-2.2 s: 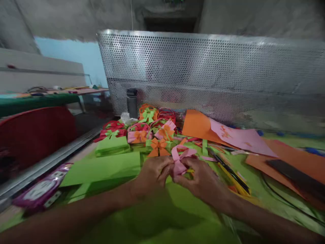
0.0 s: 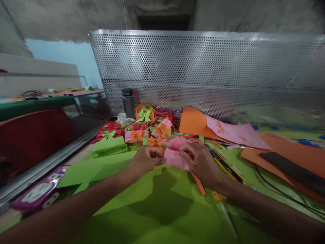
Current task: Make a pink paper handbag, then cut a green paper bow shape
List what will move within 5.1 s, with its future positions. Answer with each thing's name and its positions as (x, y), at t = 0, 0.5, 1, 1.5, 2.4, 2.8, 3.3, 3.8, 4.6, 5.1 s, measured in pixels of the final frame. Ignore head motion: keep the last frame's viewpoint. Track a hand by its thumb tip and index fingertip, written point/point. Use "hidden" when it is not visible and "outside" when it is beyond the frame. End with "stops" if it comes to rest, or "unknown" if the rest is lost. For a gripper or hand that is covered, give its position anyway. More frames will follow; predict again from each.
pink paper handbag: (178, 155) (161, 144) (159, 152) (161, 154) (161, 156) (160, 159) (162, 166) (162, 169) (161, 169) (164, 172)
left hand: (167, 160)/(163, 160) (149, 154)/(144, 156) (146, 162)/(142, 164) (148, 166)/(145, 168) (149, 166)/(144, 171) (146, 166)/(142, 171) (157, 183)/(161, 162) (157, 182)/(163, 168) (156, 177)/(160, 181) (165, 183)/(167, 186)
right hand: (183, 151)/(184, 160) (192, 143)/(188, 142) (180, 160)/(177, 162) (178, 163)/(179, 165) (179, 162)/(182, 167) (177, 170)/(181, 175) (179, 178)/(181, 184) (186, 176)/(188, 183) (187, 179)/(179, 186) (188, 184)/(179, 187)

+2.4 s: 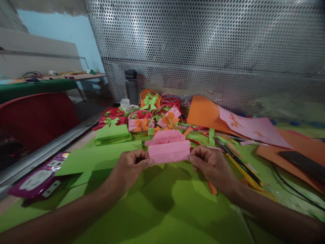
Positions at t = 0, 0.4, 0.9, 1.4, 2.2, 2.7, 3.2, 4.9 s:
pink paper handbag: (169, 148) (168, 152) (169, 159) (169, 163) (169, 163) (172, 166) (174, 162) (168, 161)
left hand: (155, 160)/(150, 164) (151, 159)/(147, 163) (164, 177)/(168, 155) (163, 176)/(171, 162) (163, 172)/(167, 176) (173, 179)/(174, 181) (186, 178)/(182, 175) (178, 175)/(177, 183)
right hand: (189, 157)/(193, 163) (187, 165)/(190, 171) (188, 173)/(190, 180) (196, 172)/(198, 180) (198, 177)/(188, 184) (199, 181)/(188, 183) (195, 176)/(187, 178) (187, 171)/(186, 172)

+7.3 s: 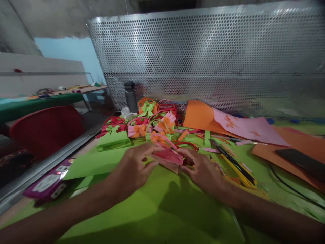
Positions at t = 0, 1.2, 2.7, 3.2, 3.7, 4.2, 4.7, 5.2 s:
pink paper handbag: (167, 159) (164, 161) (169, 166) (172, 172) (182, 177) (182, 181) stops
left hand: (156, 158)/(162, 150) (151, 165)/(153, 154) (145, 145)/(145, 144) (162, 156)/(162, 160) (176, 161)/(167, 167) (169, 163)/(179, 167) (171, 160)/(183, 160) (171, 162)/(181, 159)
right hand: (182, 166)/(175, 152) (181, 162)/(177, 154) (184, 155)/(177, 154) (184, 156)/(186, 166) (181, 158)/(184, 165) (183, 162)/(184, 168) (184, 164)/(182, 167) (187, 168)/(183, 170)

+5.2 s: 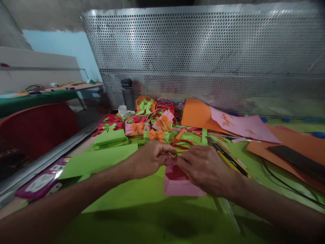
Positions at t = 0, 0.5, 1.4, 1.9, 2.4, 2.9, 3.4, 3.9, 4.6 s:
pink paper handbag: (181, 180) (182, 180) (178, 178) (175, 173) (176, 165) (179, 164) (178, 162) (177, 168) (170, 164)
left hand: (169, 160)/(179, 157) (166, 161)/(182, 154) (172, 157)/(178, 151) (170, 151)/(174, 145) (167, 146)/(171, 141) (166, 145)/(171, 144) (164, 144)/(168, 145) (178, 156)/(181, 156) (173, 150)/(173, 149)
right hand: (185, 165)/(181, 167) (186, 164)/(183, 167) (182, 168)/(178, 166) (184, 164)/(175, 159) (188, 159)/(180, 156) (190, 156)/(187, 162) (199, 154)/(186, 160) (194, 161)/(183, 163) (186, 157)/(177, 148)

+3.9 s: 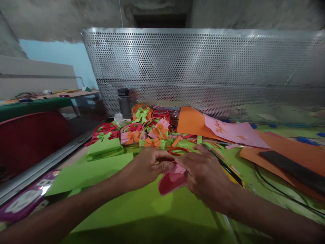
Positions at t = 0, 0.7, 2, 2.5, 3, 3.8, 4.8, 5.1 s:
pink paper handbag: (173, 178) (166, 174) (166, 183) (166, 185) (170, 187) (167, 180) (167, 178) (166, 177)
left hand: (174, 165)/(176, 165) (168, 160)/(169, 158) (165, 162)/(169, 164) (166, 163)/(172, 164) (167, 165)/(177, 163) (164, 159)/(177, 159) (164, 165)/(176, 169) (160, 161)/(172, 162)
right hand: (190, 170)/(179, 172) (181, 166)/(172, 157) (185, 161)/(180, 170) (177, 164)/(172, 168) (174, 168)/(179, 170) (179, 159)/(168, 153) (175, 163)/(172, 160) (180, 161)/(169, 159)

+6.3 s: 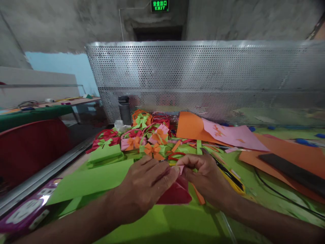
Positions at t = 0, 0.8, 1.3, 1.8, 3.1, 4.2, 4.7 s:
pink paper handbag: (173, 188) (172, 186) (171, 184) (168, 175) (166, 175) (168, 179) (170, 186)
left hand: (171, 183)/(178, 173) (172, 183)/(176, 172) (163, 174)/(173, 161) (149, 163)/(158, 163) (144, 161)/(153, 165) (159, 165)/(165, 172) (167, 174)/(170, 179)
right hand: (181, 170)/(178, 177) (179, 167)/(173, 172) (179, 163)/(177, 170) (180, 158)/(178, 164) (182, 158)/(181, 166) (177, 172)/(177, 178) (177, 174)/(180, 187)

